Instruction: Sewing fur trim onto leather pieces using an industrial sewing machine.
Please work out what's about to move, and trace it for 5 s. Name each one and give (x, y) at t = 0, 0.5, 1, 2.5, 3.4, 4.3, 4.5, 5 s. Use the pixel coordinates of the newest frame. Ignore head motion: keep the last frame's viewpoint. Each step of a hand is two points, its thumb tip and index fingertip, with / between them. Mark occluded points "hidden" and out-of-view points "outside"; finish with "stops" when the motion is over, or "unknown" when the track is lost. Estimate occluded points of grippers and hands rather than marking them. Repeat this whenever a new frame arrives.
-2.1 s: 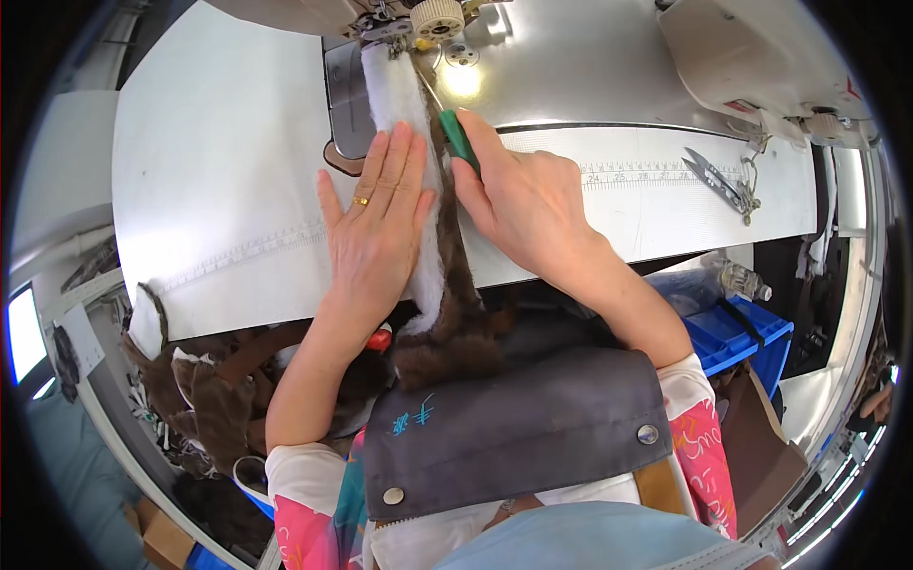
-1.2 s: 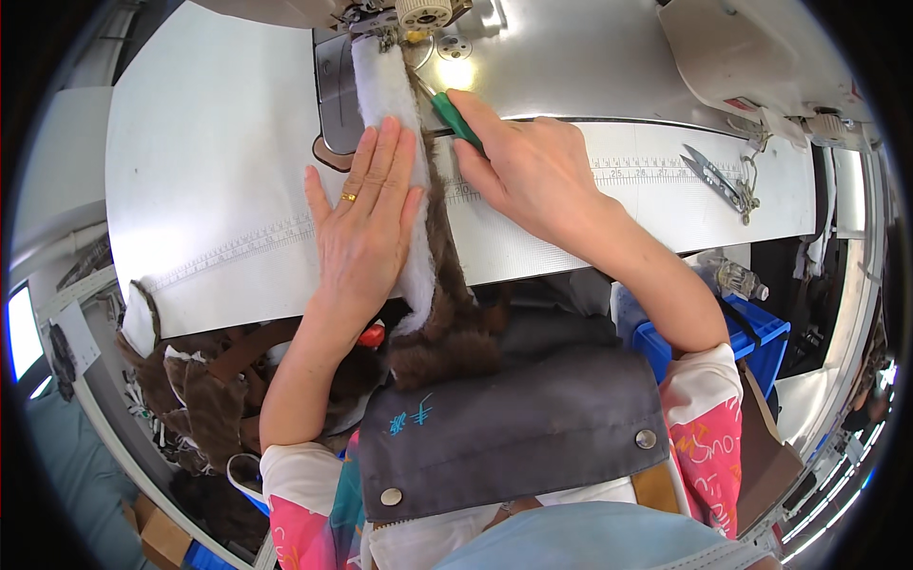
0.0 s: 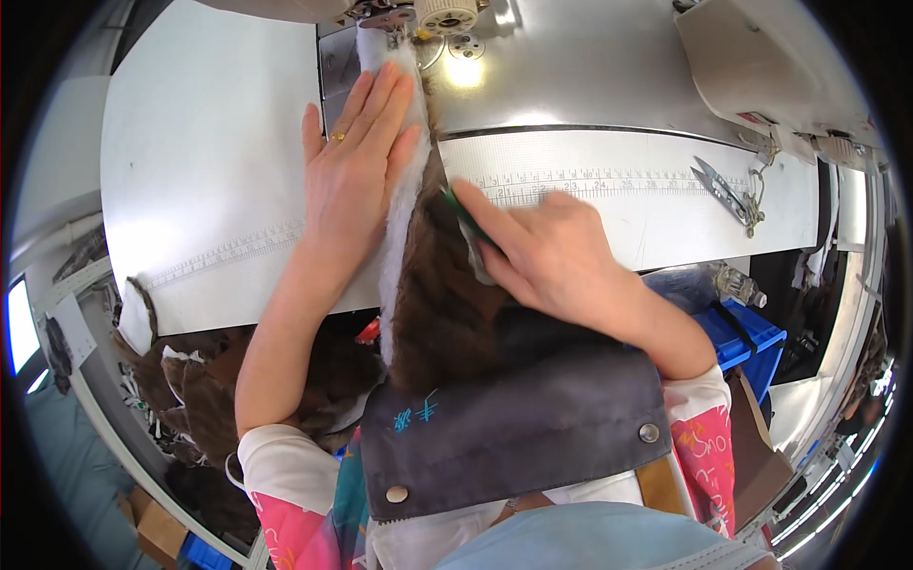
green-handled awl: (454, 204) (446, 197) (464, 222) (493, 254) (474, 279) (528, 302) (531, 178) (468, 83)
folded white-backed fur strip with brown strap: (421, 214) (419, 222) (423, 209) (409, 203) (422, 212) (417, 195) (423, 179) (421, 178)
left hand: (406, 130)/(407, 83) (403, 145)/(403, 94) (417, 167)/(416, 122) (398, 171)/(407, 130) (413, 201)/(414, 148) (415, 218)/(418, 174) (422, 216)/(426, 175) (425, 219)/(424, 177)
right hand: (490, 246)/(461, 184) (464, 221)/(446, 162) (495, 250)/(459, 190) (516, 287)/(486, 232) (517, 296)/(477, 256) (560, 320)/(524, 271) (547, 216)/(530, 153) (493, 109)/(468, 67)

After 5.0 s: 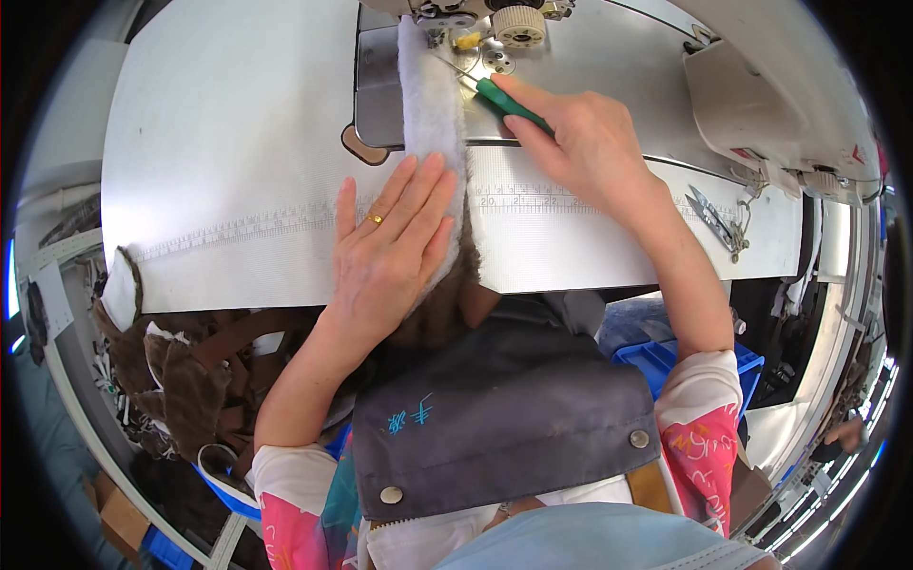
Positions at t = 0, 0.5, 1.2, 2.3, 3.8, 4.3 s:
green-handled awl: (496, 95) (511, 136) (503, 112) (510, 290) (505, 122) (512, 114)
folded white-backed fur strip with brown strap: (439, 178) (437, 177) (436, 169) (434, 176) (442, 166) (442, 160)
left hand: (438, 218)/(443, 177) (443, 224)/(446, 183) (435, 127)/(443, 95) (437, 188)/(439, 137) (448, 210)/(445, 156) (452, 198)/(452, 159)
right hand: (515, 122)/(498, 81) (530, 162)/(509, 122) (525, 135)/(509, 97) (530, 313)/(515, 267) (521, 146)/(506, 105) (527, 134)/(510, 96)

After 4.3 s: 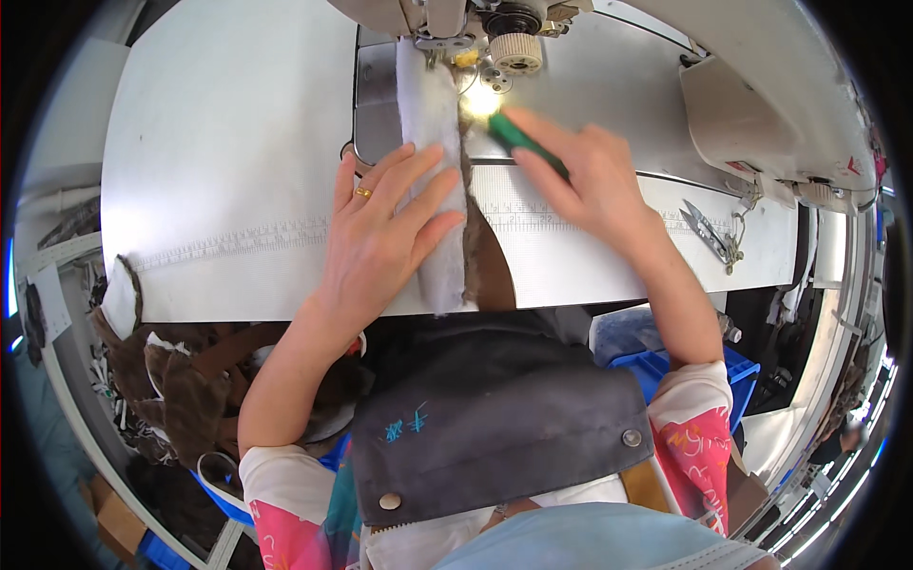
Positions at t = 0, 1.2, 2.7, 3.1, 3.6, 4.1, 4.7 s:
green-handled awl: (508, 133) (399, 320) (529, 153) (509, 129) (524, 146) (467, 175) (471, 168)
folded white-backed fur strip with brown strap: (439, 178) (426, 168) (434, 160) (433, 154) (428, 136) stops
left hand: (449, 216)/(448, 178) (431, 197)/(436, 158) (438, 217)/(441, 188) (438, 218)/(444, 187) (432, 155)/(436, 129) (424, 155)/(431, 130) (429, 161)/(442, 135)
right hand: (523, 153)/(506, 115) (435, 305)/(441, 302) (543, 174)/(530, 136) (527, 144)/(511, 115) (536, 174)/(525, 134) (475, 193)/(470, 145) (475, 198)/(479, 157)

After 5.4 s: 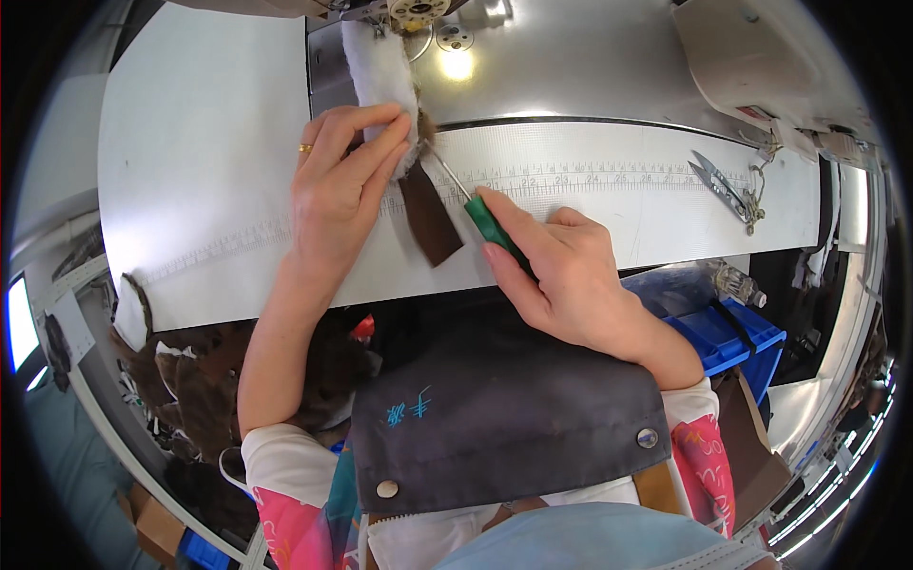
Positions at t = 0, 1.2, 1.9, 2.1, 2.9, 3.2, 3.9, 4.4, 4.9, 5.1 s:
green-handled awl: (484, 218) (503, 238) (429, 250) (515, 237) (496, 82) (493, 87) (524, 64) (569, 59) (583, 45) (587, 43)
folded white-backed fur strip with brown strap: (392, 107) (396, 109) (393, 103) (388, 98) (384, 73) (378, 60) (365, 54) (376, 51) (207, 86) (190, 202)
left hand: (399, 145)/(406, 117) (398, 148)/(410, 127) (393, 153)/(410, 131) (385, 162)/(410, 134) (372, 126)/(403, 94) (364, 101)/(395, 73) (345, 53)/(362, 43) outside (172, 58)/(179, 50) (166, 188)/(161, 159)
right hand: (491, 253)/(474, 199) (522, 275)/(504, 222) (469, 268)/(435, 233) (538, 260)/(502, 220) (516, 87)/(494, 62) (513, 95)/(491, 72) (547, 82)/(531, 56) (585, 72)/(571, 45) (598, 58)/(587, 33) (603, 55)/(587, 30)

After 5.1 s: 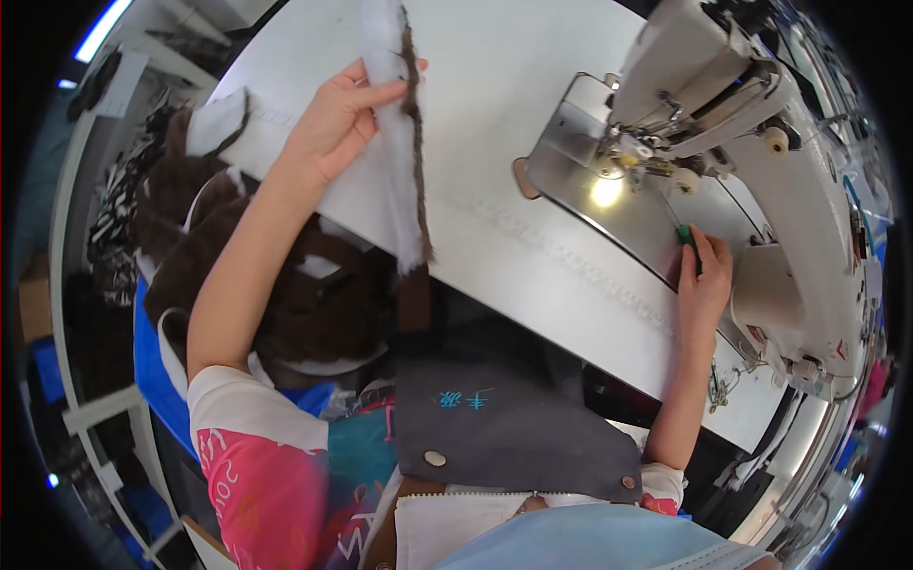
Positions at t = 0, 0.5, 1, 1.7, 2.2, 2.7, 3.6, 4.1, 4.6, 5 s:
green-handled awl: (685, 235) (697, 218) (699, 205) (694, 242) stops
folded white-backed fur strip with brown strap: (395, 107) (277, 268) (155, 413) hidden hidden hidden hidden hidden hidden hidden
brown fur piece with white backing and strap: hidden (205, 255) (205, 255) (138, 227) (664, 341) (589, 300) (530, 280) (521, 310) (518, 324) (507, 338)
left hand: (398, 79)/(407, 56) (249, 249)/(262, 218) (149, 408)/(137, 396) (100, 232)/(106, 186) (689, 398)/(711, 363) (587, 318)/(611, 290) (536, 275)/(548, 285) (507, 299)/(542, 291) (522, 325)/(537, 313) (514, 327)/(525, 315)
right hand: (689, 248)/(691, 228) (703, 227)/(704, 202) (702, 211)/(704, 188) (671, 232)/(687, 193) (711, 379)/(716, 351) (612, 430)/(649, 394) (519, 337)/(534, 309) (546, 336)/(564, 338) (532, 340)/(550, 338) (528, 342)/(540, 345)

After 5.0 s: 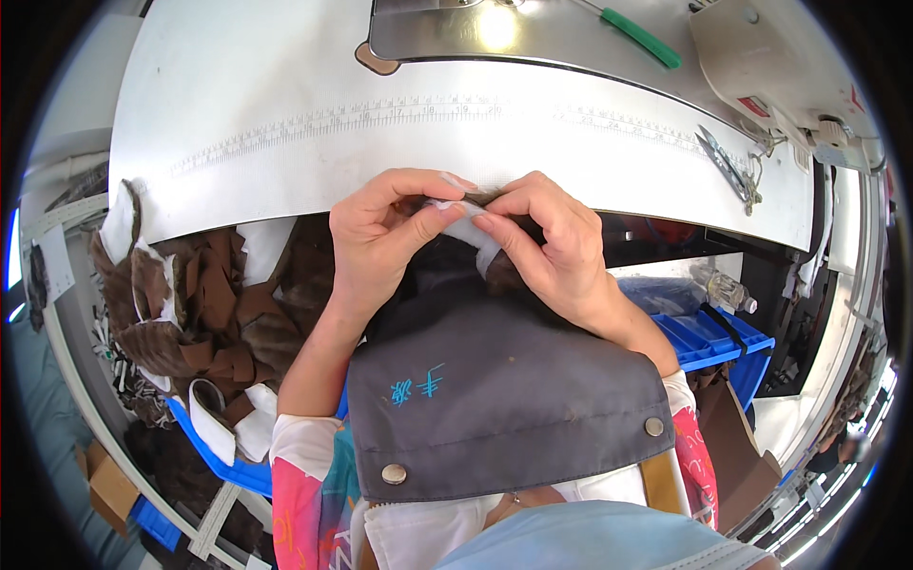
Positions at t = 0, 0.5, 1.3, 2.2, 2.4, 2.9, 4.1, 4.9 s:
brown fur piece with white backing and strap: (478, 228) (470, 246) (434, 146) (431, 137) (431, 137) (428, 135) (421, 197) (421, 176)
left hand: (452, 211)/(455, 191) (444, 174)/(454, 139) (396, 31)/(431, 4) (415, 1)/outside (418, 3)/outside (432, 122)/(441, 135) (447, 264)/(451, 294) (453, 80)/(450, 29)
right hand: (483, 220)/(496, 216) (478, 229)/(457, 209) (473, 50)/(467, 39) (479, 23)/(472, 16) (482, 26)/(475, 19) (513, 139)/(511, 170) (425, 173)/(410, 178) (427, 248)/(429, 265)

